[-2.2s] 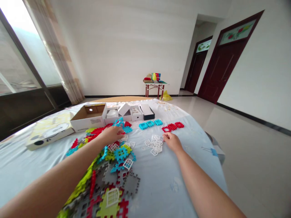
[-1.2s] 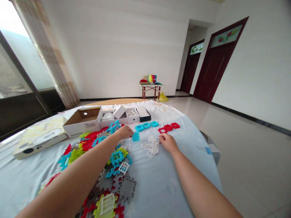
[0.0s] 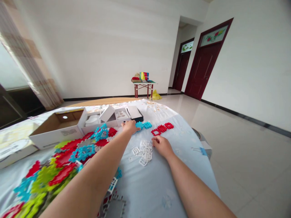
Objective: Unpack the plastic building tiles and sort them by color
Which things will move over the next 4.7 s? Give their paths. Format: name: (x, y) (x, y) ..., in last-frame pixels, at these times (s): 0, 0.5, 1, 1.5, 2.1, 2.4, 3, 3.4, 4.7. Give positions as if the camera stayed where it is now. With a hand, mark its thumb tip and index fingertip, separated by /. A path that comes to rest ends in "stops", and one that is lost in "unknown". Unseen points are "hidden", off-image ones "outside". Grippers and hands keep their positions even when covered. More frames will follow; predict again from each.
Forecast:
small solid blue tile: (139, 125) (130, 132) stops
small white window piece: (117, 156) (117, 156) (117, 156) (119, 155) (126, 144) (130, 136) hidden hidden hidden
small lime green tile: (110, 163) (110, 163) (110, 163) (110, 163) (110, 163) (110, 163) hidden hidden (109, 157)
left hand: (141, 129)/(136, 125) (125, 132)/(122, 131) (119, 158)/(117, 155) (119, 159)/(119, 152) (129, 144)/(128, 140) (133, 134)/(131, 131) (119, 163)/(116, 159) (113, 145)/(111, 151) (107, 152)/(109, 150)

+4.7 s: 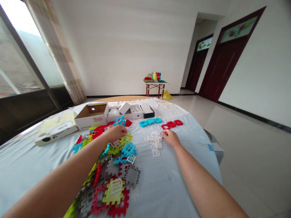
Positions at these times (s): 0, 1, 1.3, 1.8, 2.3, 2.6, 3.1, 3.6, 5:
small lime green tile: (127, 139) (134, 137) (139, 135) (140, 139) (139, 138) (163, 129) (172, 132) hidden hidden
blue square tile: (129, 149) (129, 149) (129, 149) (129, 149) (129, 149) (129, 149) (129, 149) (129, 149) (155, 117)
left hand: (125, 135)/(127, 135) (133, 142)/(133, 132) (137, 141)/(137, 129) (133, 136)/(131, 128) (119, 149)/(119, 143) (116, 150)/(117, 144) (116, 149)/(117, 144) (111, 145)/(112, 142) (68, 145)/(68, 146)
right hand: (163, 134)/(161, 133) (163, 133)/(161, 133) (163, 133)/(161, 132) (145, 142)/(145, 138) (140, 144)/(140, 135) (163, 134)/(164, 124) (169, 132)/(168, 128) (163, 130)/(161, 127) (159, 120)/(159, 114)

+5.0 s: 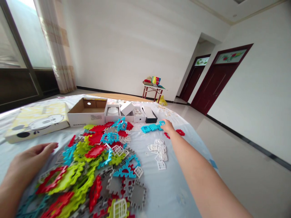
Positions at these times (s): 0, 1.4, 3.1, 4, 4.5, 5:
blue square tile: (133, 160) (142, 140) (163, 126) (159, 127) (161, 128) (161, 128)
small gray tile: (130, 153) (130, 153) (130, 153) (130, 153) (130, 153) (137, 147)
left hand: (54, 145)/(53, 146) (62, 145)/(60, 147) (64, 147)/(60, 148) unknown
right hand: (162, 127)/(162, 120) (149, 142)/(144, 141) (163, 127)/(165, 123) (162, 129)/(159, 125) (135, 152)/(136, 147) (141, 149)/(140, 147)

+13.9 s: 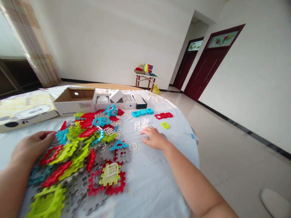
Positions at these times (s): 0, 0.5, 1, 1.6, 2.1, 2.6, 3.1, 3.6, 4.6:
white lattice window piece: (133, 147) (134, 145) (135, 145) (147, 124) (149, 125) (149, 125) hidden hidden hidden
blue triangular tile: (119, 145) (119, 145) (119, 145) (119, 145) (119, 145) (120, 144) (129, 118) (126, 114) (125, 115)
right hand: (143, 140)/(140, 135) (138, 148)/(133, 142) (136, 151)/(134, 144) (149, 121)/(148, 122) (127, 145)/(126, 137) (127, 148)/(123, 143) (133, 120)/(133, 120) (128, 116)/(129, 115) (113, 120)/(108, 117)

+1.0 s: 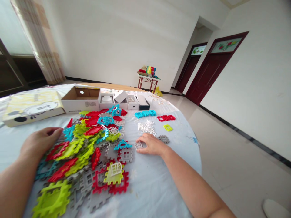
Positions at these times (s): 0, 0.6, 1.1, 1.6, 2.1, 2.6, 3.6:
white lattice window piece: (139, 145) (151, 125) (153, 126) (153, 126) hidden hidden hidden
blue triangular tile: (123, 145) (123, 145) (123, 145) (124, 144) (133, 118) (129, 114) (129, 115)
right hand: (139, 152)/(137, 144) (153, 123)/(151, 123) (131, 145)/(130, 137) (131, 148)/(126, 143) (137, 121)/(136, 120) (132, 117)/(132, 116) (117, 119)/(112, 117)

